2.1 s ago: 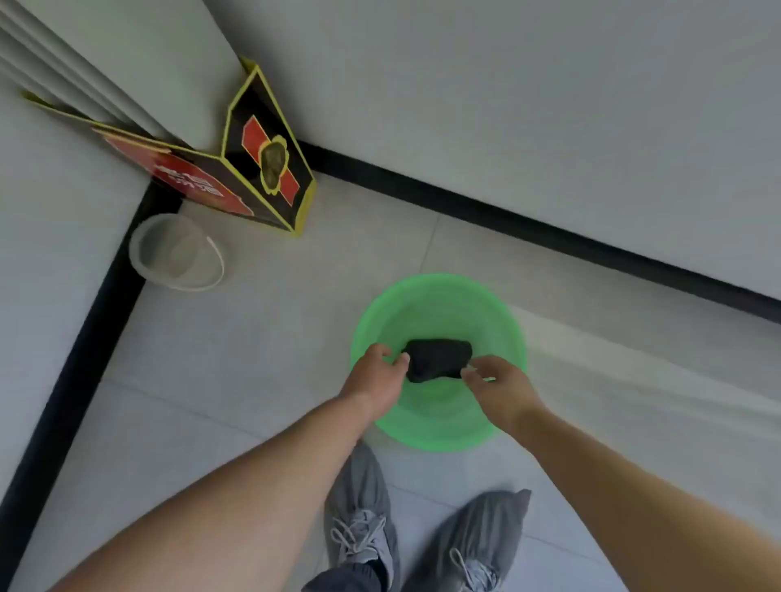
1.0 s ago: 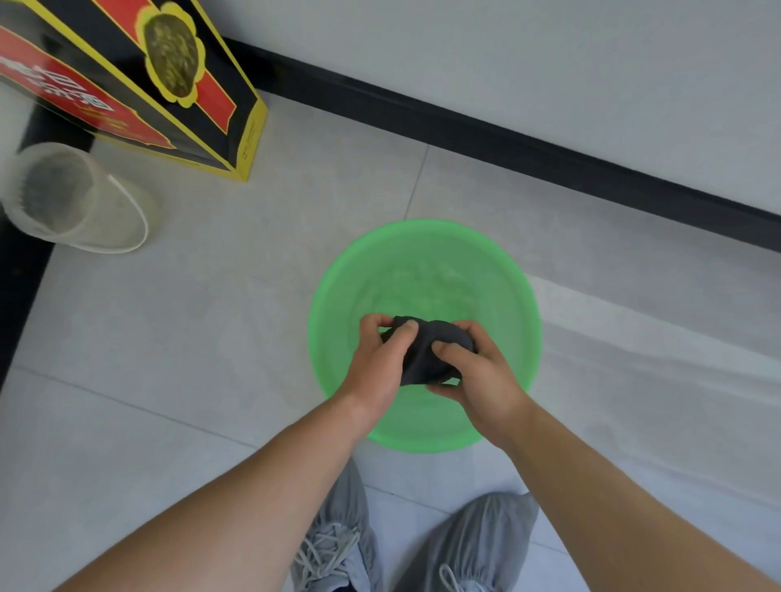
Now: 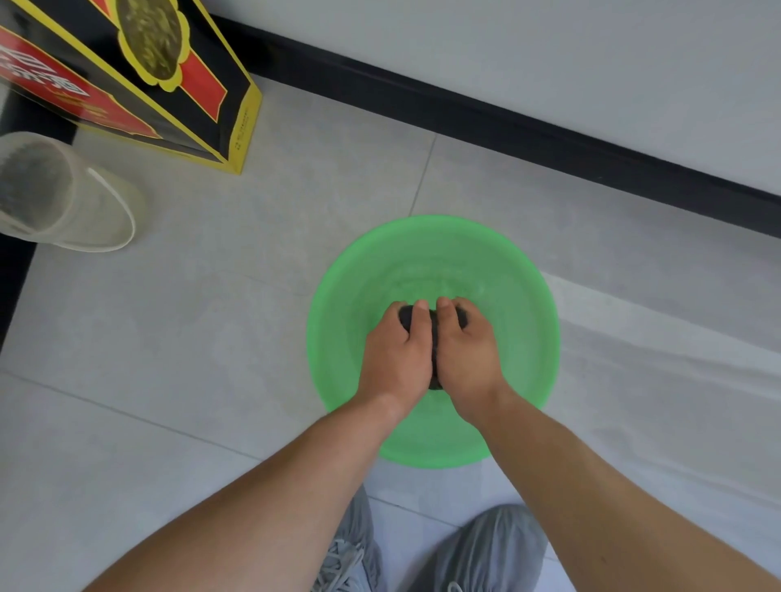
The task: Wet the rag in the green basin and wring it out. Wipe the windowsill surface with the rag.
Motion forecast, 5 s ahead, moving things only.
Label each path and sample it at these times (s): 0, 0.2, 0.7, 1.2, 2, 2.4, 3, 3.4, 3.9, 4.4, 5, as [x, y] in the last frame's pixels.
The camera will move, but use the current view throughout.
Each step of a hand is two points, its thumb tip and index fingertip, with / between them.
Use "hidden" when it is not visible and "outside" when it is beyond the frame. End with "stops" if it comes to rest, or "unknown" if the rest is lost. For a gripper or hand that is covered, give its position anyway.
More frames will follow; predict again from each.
dark gray rag: [434, 339] [430, 343] [430, 332] [430, 327] [417, 384] hidden hidden hidden hidden hidden hidden
left hand: [420, 298]/[425, 327] [418, 303]/[415, 320] [424, 296]/[420, 327] [415, 299]/[414, 331] [425, 416]/[362, 361] unknown
right hand: [438, 296]/[435, 327] [433, 311]/[433, 317] [435, 295]/[425, 315] [430, 315]/[434, 330] [454, 379]/[472, 309] unknown

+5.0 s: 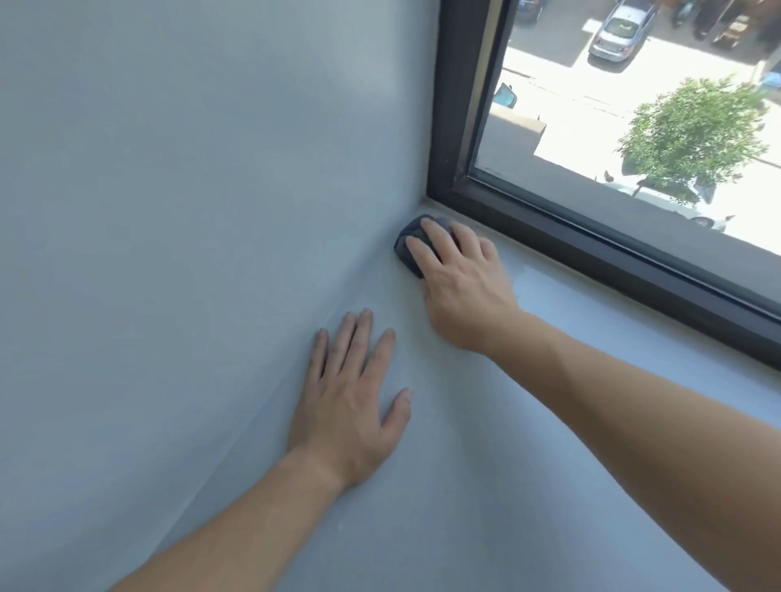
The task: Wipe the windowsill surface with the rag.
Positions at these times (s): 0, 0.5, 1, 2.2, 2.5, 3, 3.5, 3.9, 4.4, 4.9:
dark gray rag: [425, 247] [479, 255] [484, 273] [481, 280] [466, 341] [414, 408] [311, 415] [309, 407] [415, 428] [411, 438]
left hand: [403, 388]/[384, 332] [400, 388]/[383, 330] [399, 390]/[381, 336] [362, 483]/[350, 415] [362, 480]/[351, 413] [358, 474]/[346, 412] [302, 575]/[291, 497] [306, 577]/[290, 499] [301, 580]/[288, 501] outside/[249, 589]
right hand: [431, 284]/[420, 243] [488, 277]/[479, 236] [486, 299]/[483, 260] [485, 310]/[478, 275] [483, 372]/[469, 335] [424, 445]/[411, 401] [328, 448]/[298, 408] [324, 439]/[299, 400] [432, 459]/[412, 415] [418, 469]/[409, 419]

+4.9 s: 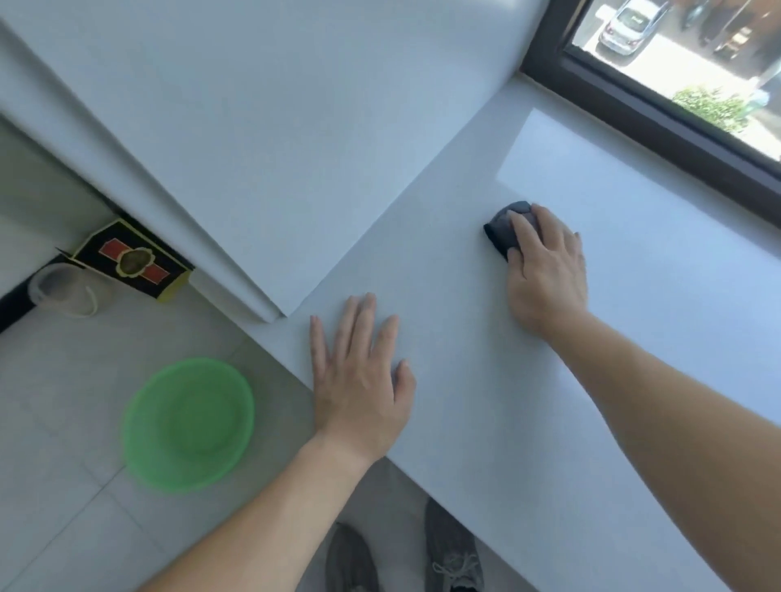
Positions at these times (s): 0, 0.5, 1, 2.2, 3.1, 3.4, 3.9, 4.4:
dark gray rag: [515, 231] [417, 214] [370, 280] [325, 348] [407, 330] [524, 237] [598, 151] [632, 167]
left hand: [399, 363]/[389, 321] [391, 362]/[377, 321] [404, 394]/[367, 350] [440, 451]/[377, 417] [432, 421]/[383, 381] [475, 328]/[444, 294] [530, 244]/[518, 209] [525, 251]/[512, 216]
right hand: [520, 252]/[513, 218] [419, 239]/[406, 202] [390, 302]/[357, 276] [354, 364]/[312, 347] [432, 350]/[398, 328] [537, 259]/[517, 227] [601, 170]/[596, 139] [634, 186]/[639, 155]

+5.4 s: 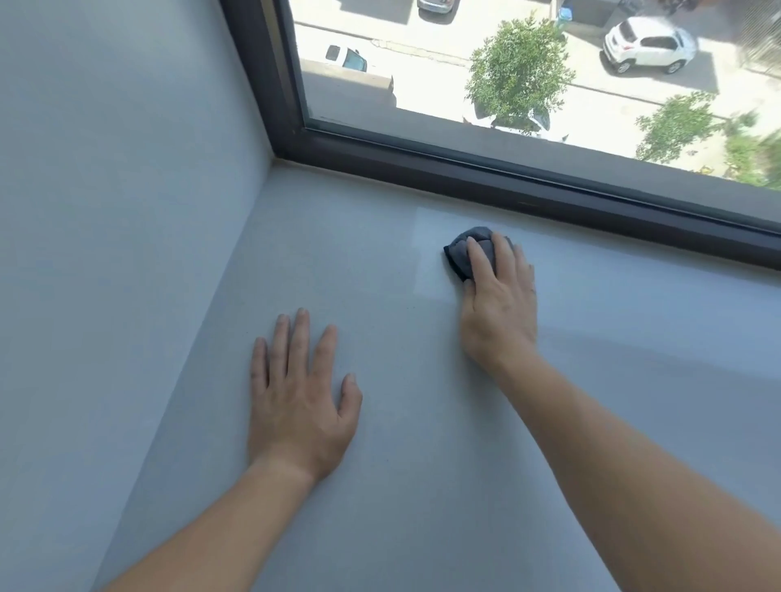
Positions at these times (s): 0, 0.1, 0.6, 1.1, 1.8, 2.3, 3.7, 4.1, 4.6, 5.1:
dark gray rag: [476, 254] [428, 288] [403, 335] [435, 339] [423, 375] [412, 386] [396, 429] [366, 523] [365, 551] [487, 577]
left hand: [346, 377]/[322, 331] [345, 379]/[322, 332] [346, 373]/[326, 327] [341, 383]/[327, 337] [315, 494]/[296, 432] [315, 495]/[295, 430] [238, 586]/[237, 506] outside/[231, 520] outside/[209, 559] [332, 585]/[322, 506]
right hand: [474, 284]/[474, 243] [435, 323]/[424, 279] [426, 370]/[398, 327] [455, 367]/[437, 326] [435, 416]/[418, 364] [440, 413]/[409, 370] [397, 459]/[392, 406] [376, 558]/[363, 504] outside/[357, 534] outside/[484, 557]

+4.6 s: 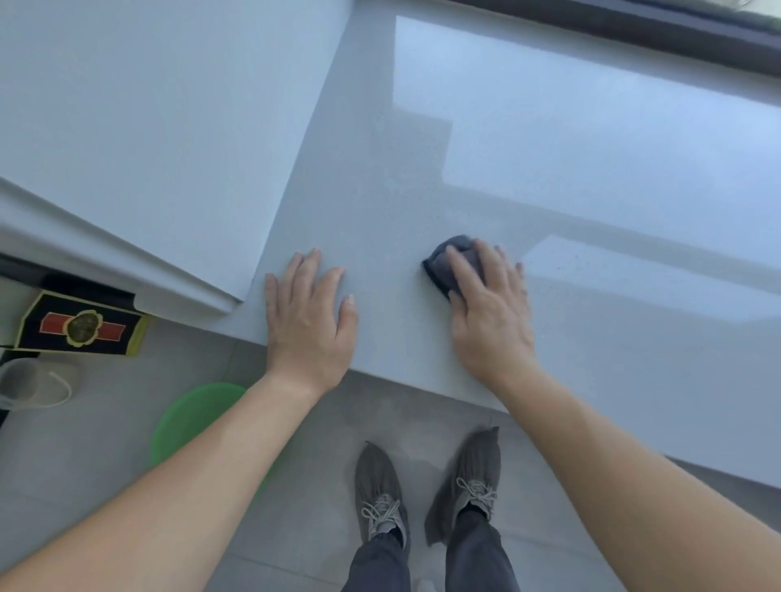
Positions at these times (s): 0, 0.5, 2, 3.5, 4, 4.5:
dark gray rag: [455, 267] [549, 291] [543, 191] [660, 60] [655, 65] [618, 100]
left hand: [346, 297]/[335, 271] [438, 268]/[423, 233] [489, 209]/[469, 179] [490, 145]/[470, 111] [494, 142]/[477, 110] [492, 139]/[474, 108]
right hand: [456, 298]/[449, 255] [543, 322]/[548, 276] [563, 218]/[540, 181] [650, 70]/[663, 45] [641, 79]/[657, 54] [611, 124]/[616, 92]

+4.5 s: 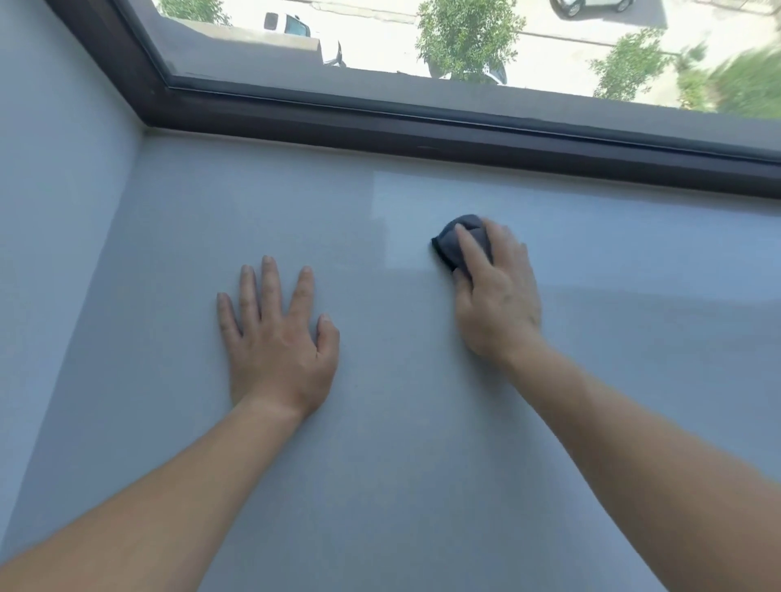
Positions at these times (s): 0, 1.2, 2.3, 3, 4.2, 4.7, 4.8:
dark gray rag: [464, 244] [510, 341] outside [628, 513] [526, 319] [574, 236] [574, 231]
left hand: [320, 319]/[299, 272] [376, 452]/[355, 391] [381, 447]/[358, 386] [396, 451]/[369, 390] [453, 397]/[419, 340] [453, 396]/[422, 343] [451, 389]/[421, 343]
right hand: [461, 272]/[460, 233] [510, 376]/[504, 325] outside [620, 549]/[632, 492] [545, 343]/[527, 300] [577, 257]/[570, 222] [570, 250]/[570, 214]

